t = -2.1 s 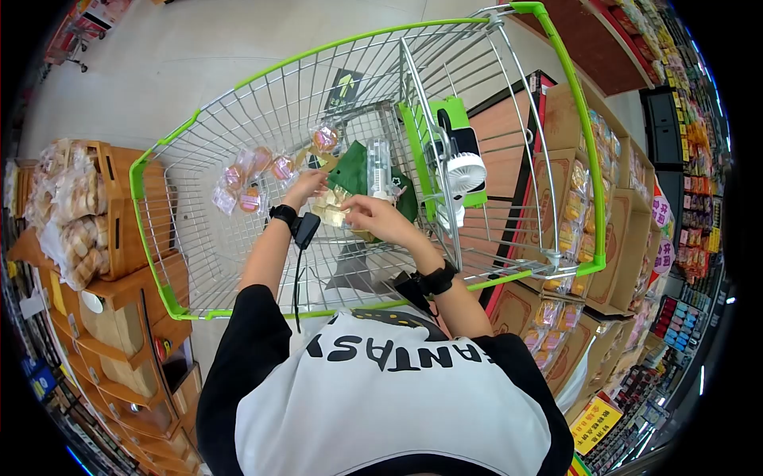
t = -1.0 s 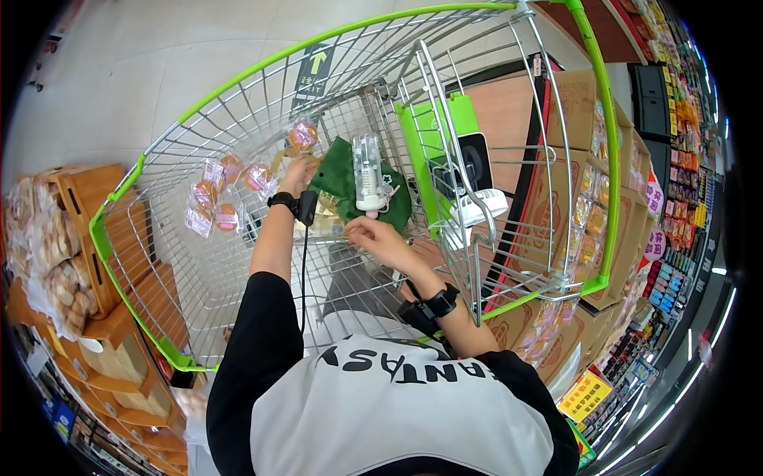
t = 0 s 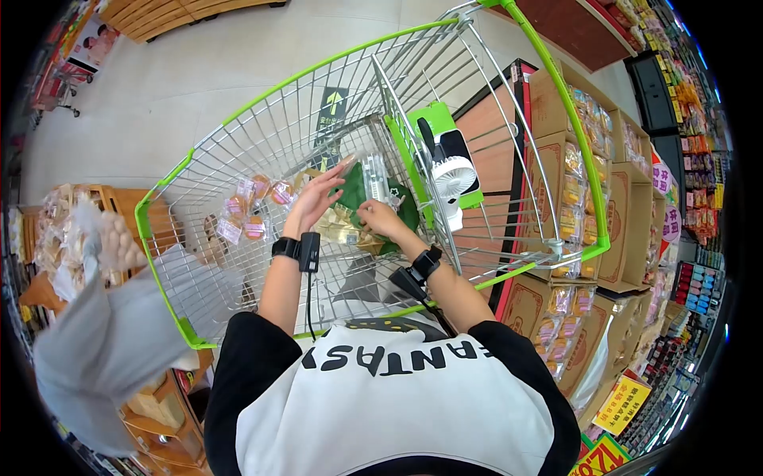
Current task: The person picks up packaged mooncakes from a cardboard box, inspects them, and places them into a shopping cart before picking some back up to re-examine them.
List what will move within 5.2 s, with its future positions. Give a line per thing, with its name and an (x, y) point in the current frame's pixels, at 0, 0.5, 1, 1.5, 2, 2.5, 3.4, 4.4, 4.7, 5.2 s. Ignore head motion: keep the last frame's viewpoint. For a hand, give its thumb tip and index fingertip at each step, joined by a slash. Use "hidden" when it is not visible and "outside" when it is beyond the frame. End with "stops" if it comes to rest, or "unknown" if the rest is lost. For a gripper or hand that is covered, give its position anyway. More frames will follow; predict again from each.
round mooncake in clear wrapper with pink label: (339, 169) (344, 215) (421, 258) (504, 305) (526, 349) (572, 344) (571, 323) stops
left hand: (336, 177)/(342, 165) (330, 285)/(343, 254) (356, 334)/(366, 299) (488, 331)/(495, 301) (546, 362)/(550, 348) (590, 354)/(613, 333) (558, 339)/(577, 332) (549, 343)/(569, 339) (548, 341)/(565, 337) (557, 351)/(570, 346)
right hand: (356, 212)/(358, 210) (378, 186)/(345, 189) (440, 303)/(445, 275) (511, 357)/(575, 315) (533, 365)/(557, 348) (574, 364)/(580, 355) (572, 331)/(574, 325) (565, 340)/(571, 333) (566, 339)/(575, 335) (576, 344)/(583, 337)

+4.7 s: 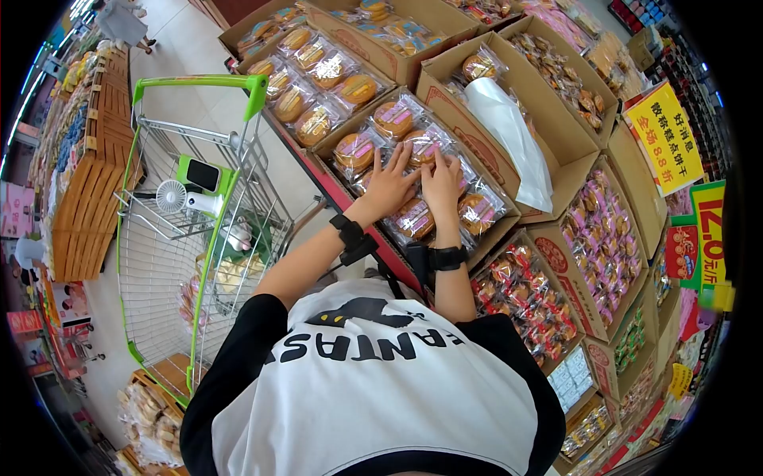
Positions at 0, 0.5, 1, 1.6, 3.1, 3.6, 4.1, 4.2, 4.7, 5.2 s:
round mooncake in clear wrapper with pink label: (202, 318) (202, 318) (202, 318) (202, 318) (202, 318) (213, 318) (213, 315) (204, 310) (145, 281) (127, 258)
left hand: (412, 187)/(423, 162) (363, 191)/(370, 169) (216, 225)/(218, 227) (148, 275)/(157, 282) (205, 306)/(206, 306) (219, 305)/(213, 307) (215, 303)/(214, 304) (205, 300)/(204, 300) (142, 277)/(142, 269) (140, 311)/(142, 271)
right hand: (425, 163)/(438, 146) (383, 156)/(387, 141) (232, 194)/(239, 193) (154, 275)/(158, 270) (175, 292)/(179, 287) (180, 292)/(181, 288) (173, 289)/(174, 284) (169, 287)/(171, 283) (157, 292)/(160, 289) (143, 220)/(147, 230)

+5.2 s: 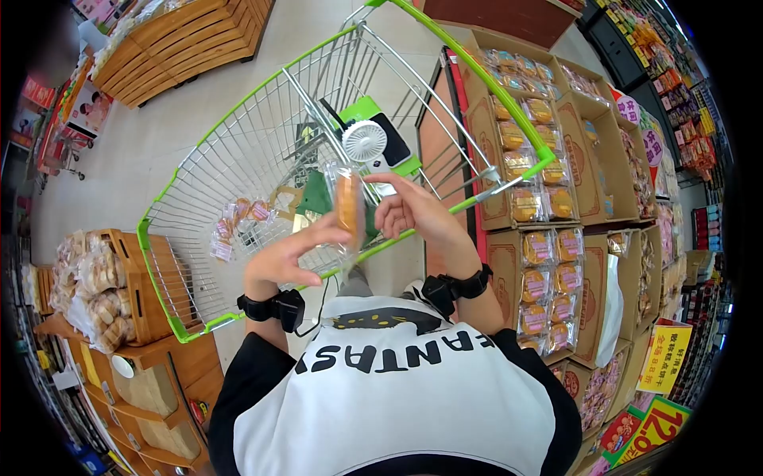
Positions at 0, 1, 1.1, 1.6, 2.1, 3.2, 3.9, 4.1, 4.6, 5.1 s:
round mooncake in clear wrapper with pink label: (347, 207) (531, 272) (544, 262) (575, 287) (579, 303) (571, 312) stops
left hand: (317, 287)/(348, 235) (501, 247)/(515, 222) (511, 243)/(518, 213) (566, 287)/(571, 265) (572, 302)/(578, 287) (549, 324)/(569, 317) (548, 321)/(565, 312) (553, 319)/(569, 315) (520, 289)/(521, 283) (443, 259)/(433, 257)
right hand: (393, 177)/(367, 180) (554, 272)/(550, 254) (555, 283)/(559, 262) (569, 313)/(582, 292) (579, 317)/(579, 307) (565, 319)/(566, 323) (567, 325)/(573, 321) (567, 321)/(572, 317) (580, 289)/(574, 290) (485, 249)/(483, 256)

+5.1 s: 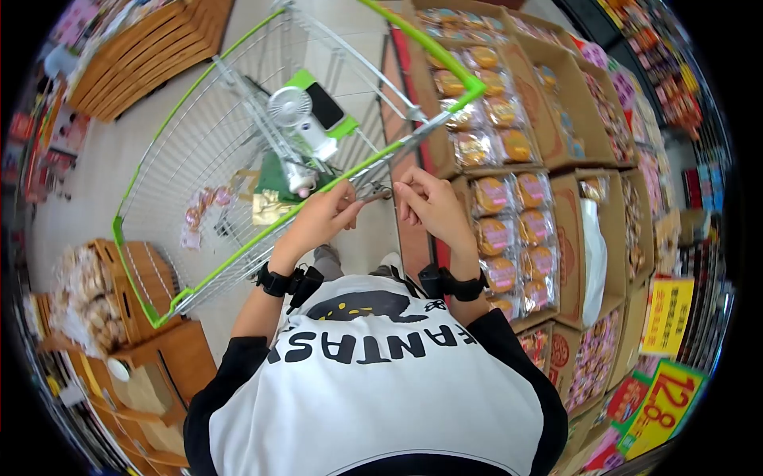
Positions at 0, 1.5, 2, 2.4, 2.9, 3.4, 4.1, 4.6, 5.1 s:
round mooncake in clear wrapper with pink label: (222, 196) (222, 196) (221, 195) (226, 196) (230, 200) (232, 200) (237, 199) (269, 206) (274, 205)
left hand: (359, 202)/(349, 201) (215, 199)/(217, 212) (225, 197)/(222, 189) (240, 200)/(234, 188) (245, 200)/(239, 193) (244, 192)/(251, 197) (230, 186)/(240, 190) (275, 214)/(274, 200) (288, 210)/(285, 196)
right hand: (399, 184)/(401, 193) (204, 193)/(213, 194) (221, 193)/(228, 194) (231, 193)/(235, 194) (234, 192)/(238, 193) (223, 188)/(227, 189) (239, 186)/(243, 186) (248, 191)/(254, 189) (249, 184)/(255, 183)

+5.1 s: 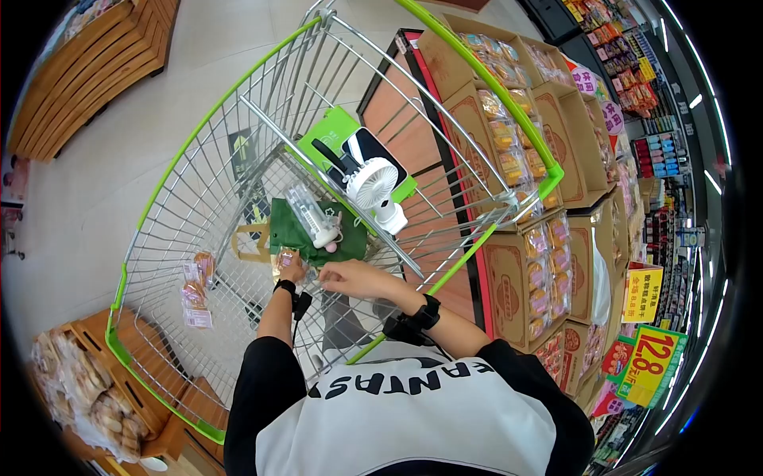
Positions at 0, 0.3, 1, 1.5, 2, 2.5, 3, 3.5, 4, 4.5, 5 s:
round mooncake in clear wrapper with pink label: (287, 258) (288, 262) (286, 267) (450, 310) (573, 303) (604, 308) (597, 318) (585, 321) stops
left hand: (308, 263)/(297, 246) (304, 260)/(296, 249) (274, 275)/(276, 247) (405, 345)/(416, 318) (523, 317)/(539, 312) (588, 287)/(601, 259) (587, 291)/(582, 286) (565, 315)/(577, 302) (548, 318)/(564, 314) (548, 306)/(565, 299) (558, 304)/(565, 300)
right hand: (325, 285)/(325, 277) (321, 285)/(320, 276) (325, 298)/(315, 276) (445, 324)/(423, 277) (566, 261)/(541, 262) (583, 299)/(575, 278) (575, 316)/(574, 304) (563, 313)/(563, 310) (560, 313)/(563, 316) (561, 319)/(571, 317) (561, 310)/(571, 304)

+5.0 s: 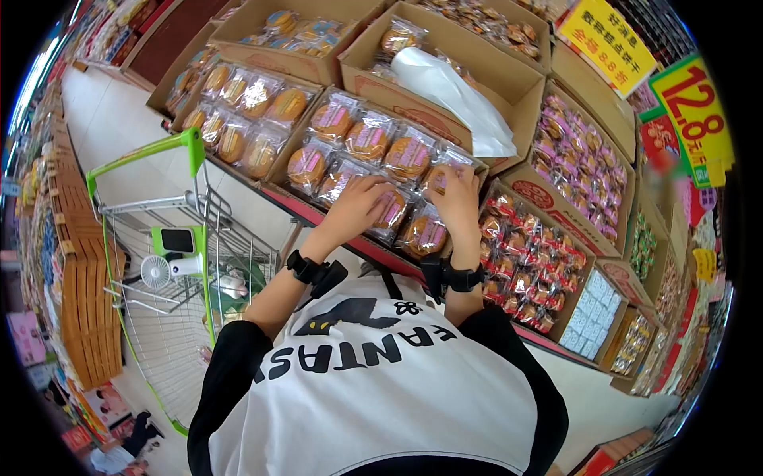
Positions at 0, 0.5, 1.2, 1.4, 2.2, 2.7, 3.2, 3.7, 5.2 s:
round mooncake in clear wrapper with pink label: (448, 176) (412, 194) stops
round mooncake in clear wrapper with pink label: (225, 387) (225, 387) (225, 387) (225, 387) (225, 387) (228, 387) (230, 387) (230, 375) (204, 240)
left hand: (384, 198)/(393, 182) (251, 251)/(253, 238) (177, 368)/(174, 360) (186, 375)/(185, 369) (215, 373)/(216, 370) (234, 376)/(228, 376) (230, 374)/(225, 383) (225, 373)/(224, 373) (195, 268)/(195, 238)
right hand: (430, 189)/(443, 167) (252, 245)/(244, 229) (175, 358)/(170, 353) (176, 367)/(172, 363) (179, 378)/(178, 374) (196, 369)/(195, 366) (187, 364)/(187, 360) (169, 358)/(169, 354) (214, 225)/(216, 197)

